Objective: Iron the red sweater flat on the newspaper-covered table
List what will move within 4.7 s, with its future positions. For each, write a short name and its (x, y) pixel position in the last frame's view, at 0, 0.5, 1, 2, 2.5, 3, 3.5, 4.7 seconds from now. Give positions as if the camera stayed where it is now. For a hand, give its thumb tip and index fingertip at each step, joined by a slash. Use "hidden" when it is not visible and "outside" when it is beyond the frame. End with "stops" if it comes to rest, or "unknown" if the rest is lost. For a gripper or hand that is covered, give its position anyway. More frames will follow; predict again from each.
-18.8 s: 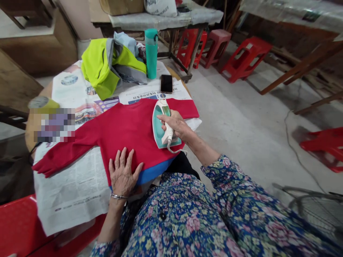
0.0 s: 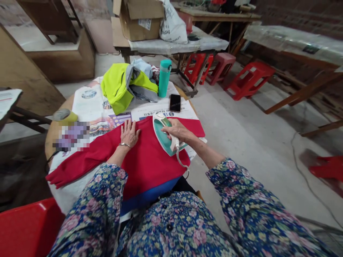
teal and white clothes iron: (168, 134) (139, 158) (141, 178) (133, 167) (147, 154) (138, 162) (152, 157) (140, 169)
left hand: (138, 129)/(135, 121) (112, 139)/(115, 130) (110, 140)/(115, 134) (110, 141)/(116, 133) (115, 139)/(115, 133) (114, 138)/(114, 132) (115, 138)/(114, 132) (112, 139)/(117, 134)
right hand: (160, 129)/(164, 126) (132, 159)/(134, 155) (141, 189)/(142, 180) (121, 168)/(128, 162) (139, 149)/(146, 147) (128, 163)/(133, 156) (144, 154)/(150, 152) (135, 174)/(137, 168)

